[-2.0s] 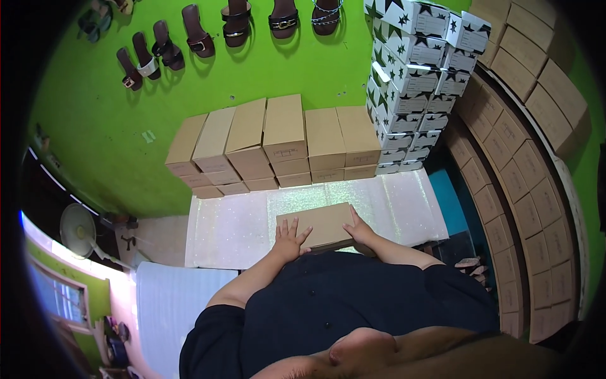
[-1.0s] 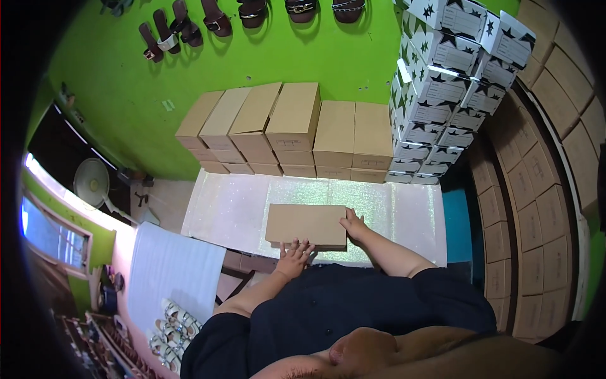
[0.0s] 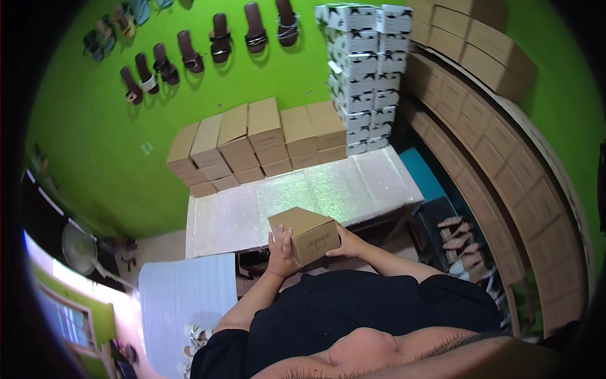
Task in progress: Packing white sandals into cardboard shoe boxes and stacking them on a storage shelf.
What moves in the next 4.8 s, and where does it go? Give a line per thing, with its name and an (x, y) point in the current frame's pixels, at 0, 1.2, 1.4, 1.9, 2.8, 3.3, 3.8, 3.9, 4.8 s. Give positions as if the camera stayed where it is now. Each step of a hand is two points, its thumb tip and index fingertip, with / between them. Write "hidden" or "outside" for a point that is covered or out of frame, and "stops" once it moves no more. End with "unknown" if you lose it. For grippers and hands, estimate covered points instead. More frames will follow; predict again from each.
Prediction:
brown cardboard shoe box: (305, 235) (487, 326) (505, 332) (527, 319) (521, 292) (523, 299) (523, 299) (523, 299) hidden
left hand: (307, 257)/(293, 232) (450, 325)/(474, 300) (460, 335)/(488, 307) (453, 316)/(479, 296) (433, 317)/(452, 292) (413, 310)/(430, 289) (341, 289)/(336, 262) (312, 282)/(298, 254) (267, 248)/(247, 226)
right hand: (328, 255)/(328, 219) (469, 336)/(495, 312) (481, 344)/(508, 324) (502, 335)/(523, 325) (503, 301)/(522, 294) (477, 302)/(499, 292) (408, 289)/(418, 268) (373, 277)/(374, 255) (319, 213)/(310, 192)

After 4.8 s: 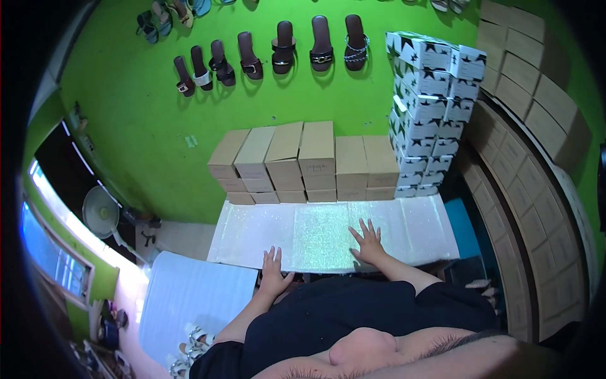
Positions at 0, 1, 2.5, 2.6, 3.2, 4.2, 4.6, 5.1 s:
brown cardboard shoe box: (317, 147) (320, 143) (313, 235) (313, 235) (312, 231) (308, 222) (306, 223) (309, 231)
left hand: (293, 275)/(278, 249) (302, 256)/(278, 234) (292, 261)/(276, 236) (289, 260)/(275, 238) (307, 250)/(294, 225) (288, 226)/(285, 204) (282, 241)/(283, 223) (285, 247)/(280, 228)
right hand: (353, 251)/(349, 228) (340, 160)/(326, 146) (343, 226)/(341, 223) (344, 227)/(344, 223) (332, 260)/(321, 249) (331, 258)/(324, 246) (337, 243)/(338, 233) (343, 230)/(345, 239)

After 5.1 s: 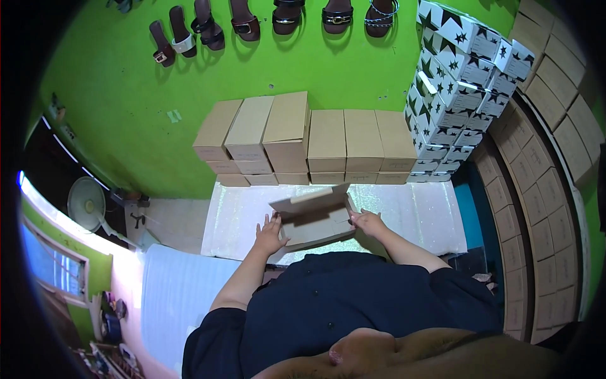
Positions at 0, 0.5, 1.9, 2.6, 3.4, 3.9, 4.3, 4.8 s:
left hand: (287, 237)/(279, 215) (293, 251)/(279, 214) (286, 249)/(281, 217) (301, 260)/(294, 241) (271, 287)/(259, 268) (209, 354)/(186, 343) outside outside
right hand: (351, 219)/(352, 228) (350, 235)/(352, 228) (352, 242)/(345, 214) (352, 247)/(345, 222) (339, 243)/(340, 221) (266, 308)/(260, 290) (224, 344)/(213, 332) (181, 362)/(174, 348)

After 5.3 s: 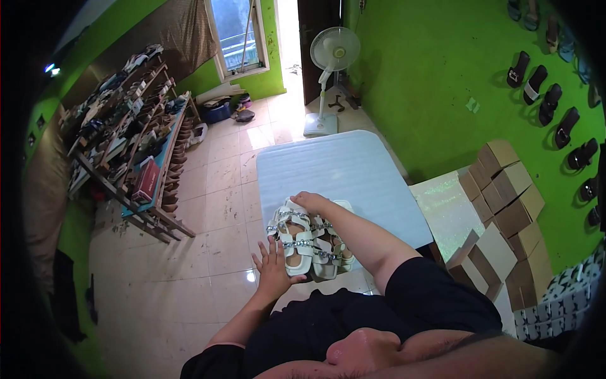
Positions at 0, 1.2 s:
white sandals with chain straps: (295, 237) (411, 230)
left hand: (305, 278)/(279, 243) (374, 245)/(387, 220)
right hand: (291, 197)/(296, 200) (447, 235)/(446, 227)

